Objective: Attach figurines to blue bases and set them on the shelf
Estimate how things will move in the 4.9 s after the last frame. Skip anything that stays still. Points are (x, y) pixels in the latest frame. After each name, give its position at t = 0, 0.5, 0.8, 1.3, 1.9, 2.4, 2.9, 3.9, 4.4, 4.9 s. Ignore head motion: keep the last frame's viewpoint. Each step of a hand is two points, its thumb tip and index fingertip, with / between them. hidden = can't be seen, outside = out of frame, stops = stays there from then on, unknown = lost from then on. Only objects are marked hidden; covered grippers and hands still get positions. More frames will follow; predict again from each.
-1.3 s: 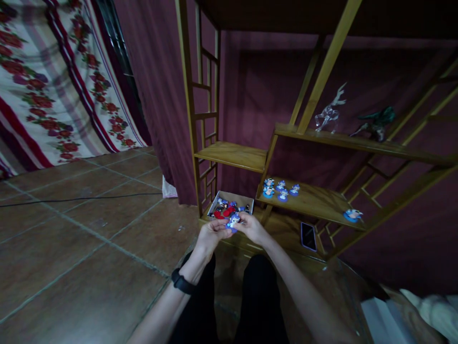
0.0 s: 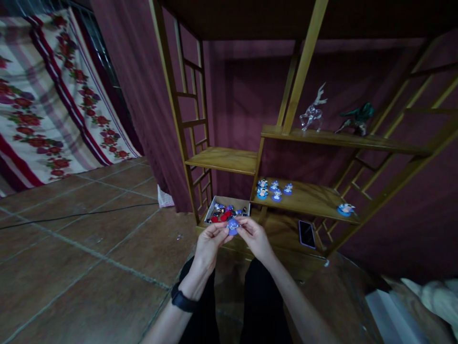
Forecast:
purple and white figurine on a round base: (233, 226) (241, 235) (243, 230) (240, 222) (243, 216) (244, 217) (244, 224) (252, 229) (250, 222) (250, 227)
left hand: (230, 230)/(228, 225) (234, 240)/(232, 236) (238, 234)/(236, 228) (238, 231)/(237, 225) (236, 224)/(238, 220) (240, 227)/(241, 216) (243, 229)/(246, 221) (247, 229)/(242, 215) (246, 227)/(241, 215) (242, 239)/(238, 227)
right hand: (238, 230)/(236, 227) (246, 239)/(242, 233) (246, 235)/(245, 228) (246, 226)/(244, 225) (246, 227)/(247, 222) (250, 229)/(249, 218) (250, 233)/(249, 222) (255, 239)/(253, 225) (251, 228)/(251, 220) (251, 235)/(249, 224)

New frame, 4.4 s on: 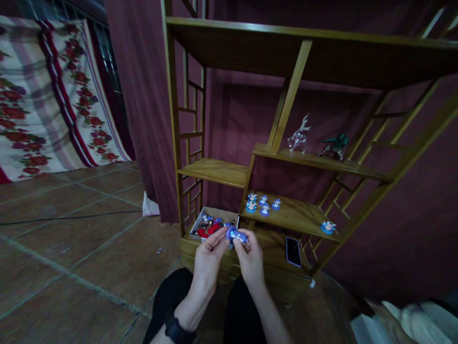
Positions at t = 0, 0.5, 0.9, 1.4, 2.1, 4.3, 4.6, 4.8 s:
purple and white figurine on a round base: (237, 235) (236, 240) (232, 237) (227, 228) (238, 225) (280, 210) stops
left hand: (232, 241)/(229, 228) (227, 252)/(224, 239) (225, 245)/(223, 236) (226, 240)/(223, 231) (237, 235)/(235, 227) unknown
right hand: (238, 242)/(238, 233) (236, 248)/(236, 237) (232, 241)/(230, 233) (233, 231)/(233, 229) (245, 224)/(243, 225) (277, 218)/(279, 206) stops

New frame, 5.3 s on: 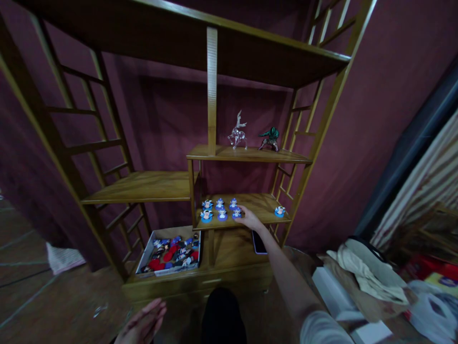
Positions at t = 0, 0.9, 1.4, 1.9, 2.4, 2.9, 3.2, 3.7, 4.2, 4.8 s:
left hand: (158, 314)/(158, 302) (246, 235)/(245, 220) (244, 238)/(242, 221) (240, 238)/(241, 221) (238, 239)/(241, 220) (236, 242)/(241, 222) (218, 272)/(230, 251) (181, 314)/(188, 292) (172, 317)/(178, 295) (153, 338)/(158, 313)
right hand: (235, 220)/(235, 207) (237, 211)/(234, 211) (237, 209)/(234, 212) (240, 213)/(237, 207) (237, 215)/(235, 210) (237, 218)/(235, 210) (236, 221)/(234, 209) stops

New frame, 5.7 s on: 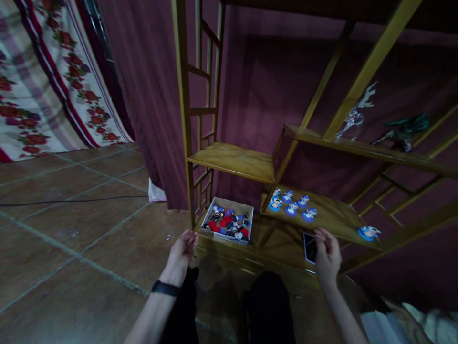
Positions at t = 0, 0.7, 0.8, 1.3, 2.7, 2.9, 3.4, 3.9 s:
round blue-purple base: hidden hidden hidden hidden hidden hidden (229, 208) (217, 214)
left hand: (192, 236)/(189, 232) (203, 214)/(201, 208) (202, 214)/(199, 209) (201, 213)/(199, 208) (205, 210)/(203, 206) (206, 211)/(203, 206) (209, 212)/(207, 207) (215, 212)/(217, 210)
right hand: (315, 239)/(315, 231) (226, 215)/(222, 209) (222, 214)/(218, 208) (225, 228)/(222, 220) (235, 211)/(235, 211) (225, 213)/(229, 211) (229, 208)/(229, 207) (230, 213)/(227, 210)

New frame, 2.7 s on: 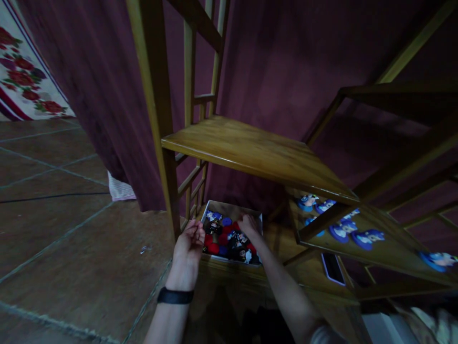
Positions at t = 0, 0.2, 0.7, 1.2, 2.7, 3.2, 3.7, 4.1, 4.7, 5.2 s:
round blue-purple base: hidden hidden (234, 219) (217, 231) (204, 229) (203, 229) (203, 230) (201, 229) (200, 229) (196, 229)
left hand: (198, 229)/(195, 221) (199, 229)/(195, 221) (204, 230)/(202, 223) (214, 229)/(216, 225) (205, 231)/(205, 224) (204, 231)/(203, 224) (205, 231)/(204, 224) (203, 231)/(203, 223) (203, 230)/(202, 222) (198, 230)/(197, 222)
right hand: (239, 220)/(238, 219) (225, 223)/(230, 218) (233, 220)/(232, 217) (238, 230)/(231, 223) (259, 246)/(250, 248) (257, 252)/(253, 254) (255, 260)/(245, 259) (254, 253)/(247, 255) (252, 245)/(246, 242) (250, 238)/(249, 245)

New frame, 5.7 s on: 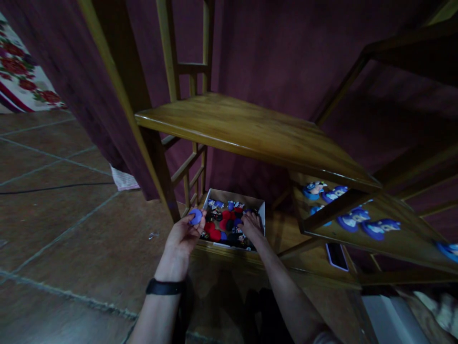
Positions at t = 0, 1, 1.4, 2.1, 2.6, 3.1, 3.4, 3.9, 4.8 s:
right hand: (240, 225)/(241, 221) (257, 216)/(251, 216) (225, 233)/(222, 232) (225, 241)/(221, 233) (243, 220)/(240, 217) (205, 239)/(201, 233) (214, 235)/(212, 234) (245, 215)/(240, 216) (239, 225)/(241, 224)

